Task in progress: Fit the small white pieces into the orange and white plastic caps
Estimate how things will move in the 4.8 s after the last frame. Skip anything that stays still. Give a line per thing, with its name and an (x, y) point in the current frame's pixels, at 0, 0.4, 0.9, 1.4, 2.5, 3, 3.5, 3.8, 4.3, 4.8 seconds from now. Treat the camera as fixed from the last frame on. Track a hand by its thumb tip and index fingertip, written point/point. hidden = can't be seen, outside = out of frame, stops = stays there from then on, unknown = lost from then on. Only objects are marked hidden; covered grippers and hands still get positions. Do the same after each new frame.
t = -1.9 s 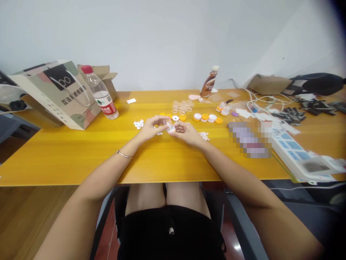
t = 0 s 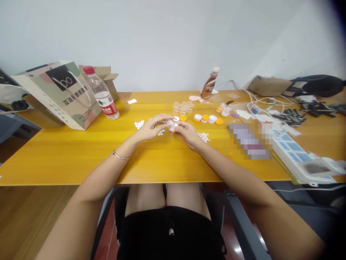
clear-domed cap assembly with white and orange base: (172, 126) (170, 129) (171, 127) (170, 126) (174, 132) (232, 108) (230, 113) (229, 117) stops
small white disc insert: hidden hidden hidden hidden hidden hidden hidden hidden (143, 116) (165, 143)
left hand: (170, 127)/(174, 119) (168, 124)/(169, 124) (169, 127)/(168, 125) (167, 122)/(168, 116) (172, 131)/(176, 126) (168, 126)/(170, 119) (136, 107)/(141, 104) (136, 119)/(138, 118) (145, 117)/(144, 119) (166, 130)/(164, 132)
right hand: (172, 128)/(173, 128) (169, 133)/(171, 129) (170, 132)/(171, 127) (170, 131)/(173, 127) (169, 135)/(173, 130) (227, 107)/(231, 106) unknown

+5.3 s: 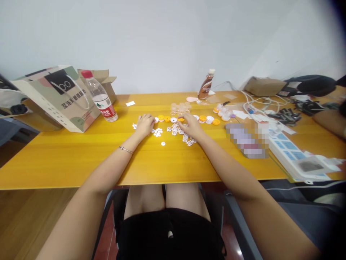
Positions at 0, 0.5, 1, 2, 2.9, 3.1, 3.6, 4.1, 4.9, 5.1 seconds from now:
white round cap with center hole: (156, 120) (165, 137) (163, 144) (163, 142) stops
tiny translucent pin: (148, 134) (148, 134) (148, 134) (148, 134) (148, 134) (148, 134) (149, 135) (151, 133) (164, 139) (164, 139)
left hand: (154, 122)/(155, 123) (162, 136)/(161, 138) (153, 129)/(152, 130) (148, 134)/(148, 133) (147, 134)/(148, 135) (147, 134)/(148, 135) (148, 135)/(148, 136) (148, 134)/(150, 133) (165, 141)/(164, 140) (165, 141)/(164, 141)
right hand: (177, 122)/(177, 120) (178, 122)/(178, 120) (177, 124)/(177, 123) (164, 146)/(165, 141) (165, 145)/(166, 140) stops

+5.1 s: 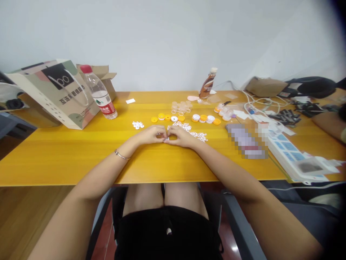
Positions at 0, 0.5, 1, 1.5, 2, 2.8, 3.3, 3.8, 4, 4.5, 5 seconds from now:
white round cap with center hole: (166, 139) (167, 138) (166, 138) (165, 137) (166, 137) (166, 137) (166, 137) (165, 138) (166, 138) (168, 128) (168, 127)
left hand: (166, 140)/(165, 140) (164, 139)/(165, 139) (163, 139)/(167, 139) (163, 140)/(167, 138) (163, 142)/(166, 139) (164, 141)/(167, 140) (165, 142)/(162, 142) (165, 136)/(164, 136) (166, 136)/(165, 137) (167, 129)/(166, 129) (166, 128)/(166, 129)
right hand: (166, 141)/(168, 139) (166, 140)/(165, 138) (167, 139)/(164, 138) (166, 139)/(165, 140) (166, 139)/(166, 140) (166, 139)/(165, 140) (166, 140)/(167, 139) (165, 139)/(167, 139) (166, 140)/(167, 140) (167, 128)/(170, 125) (167, 127)/(171, 124)

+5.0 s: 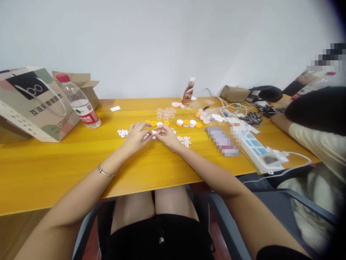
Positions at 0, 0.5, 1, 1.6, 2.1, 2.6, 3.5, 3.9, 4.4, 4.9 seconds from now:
small white plastic piece: hidden hidden hidden (144, 137) (146, 135) (152, 133) (152, 134) (153, 134) (140, 144) (141, 144)
left hand: (152, 134)/(152, 135) (153, 136)/(153, 135) (139, 135)/(142, 136) (143, 136)/(145, 138) (143, 135)/(145, 136) (153, 135)/(152, 134) (153, 134)/(152, 134) (153, 134)/(152, 134) (148, 132)/(147, 133) (141, 145)/(142, 144)

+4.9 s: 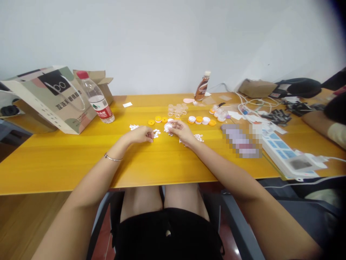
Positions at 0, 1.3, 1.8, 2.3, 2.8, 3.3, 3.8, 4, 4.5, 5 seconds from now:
white round cap with center hole: (168, 127) (167, 128) (164, 131) (164, 132) (164, 130) (165, 129) (198, 108) (201, 108) (206, 106) (191, 109)
small white plastic piece: (152, 139) (159, 126) (163, 128) hidden hidden hidden hidden hidden hidden hidden
orange plastic cap: (200, 119) (200, 119) (200, 119) (200, 119) (200, 119) (200, 119) (200, 119) (200, 119) (201, 119) (182, 119)
left hand: (152, 141)/(152, 140) (159, 127)/(160, 122) (161, 127)/(162, 128) (163, 131)/(162, 131) (162, 128)/(160, 127) (162, 126)/(162, 126) (154, 125)/(157, 122) (160, 127)/(162, 123) (200, 121)/(201, 118) (180, 120)/(177, 121)
right hand: (168, 129)/(169, 123) (168, 129)/(168, 124) (165, 132)/(164, 127) (163, 134)/(164, 129) (164, 133)/(164, 127) (165, 133)/(165, 125) (195, 110)/(198, 106) (198, 109)/(201, 106) (202, 105)/(205, 103) (190, 111)/(191, 107)

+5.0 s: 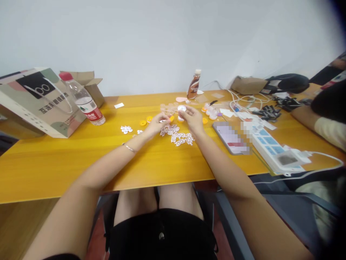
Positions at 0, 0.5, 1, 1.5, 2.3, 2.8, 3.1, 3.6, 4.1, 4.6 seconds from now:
white round cap with center hole: (182, 108) (163, 123) (161, 127) (160, 128) (161, 131) (160, 132) (159, 132) (158, 132) hidden hidden
orange plastic cap: (171, 118) (154, 123) (152, 126) (154, 126) (155, 132) (153, 134) stops
left hand: (171, 120)/(168, 121) (154, 124)/(153, 117) (153, 128)/(152, 123) (155, 131)/(156, 122) (155, 135)/(161, 128) (153, 136)/(161, 131) (155, 137)/(160, 132) (156, 136)/(157, 129) (154, 135)/(157, 130) (152, 135)/(160, 130)
right hand: (180, 110)/(182, 106) (160, 128)/(163, 120) (158, 131)/(160, 124) (157, 133)/(158, 126) (157, 136)/(157, 129) (157, 137)/(158, 127) (156, 141)/(157, 127) (156, 137)/(159, 127) (156, 138)/(157, 132) (155, 138)/(155, 129)

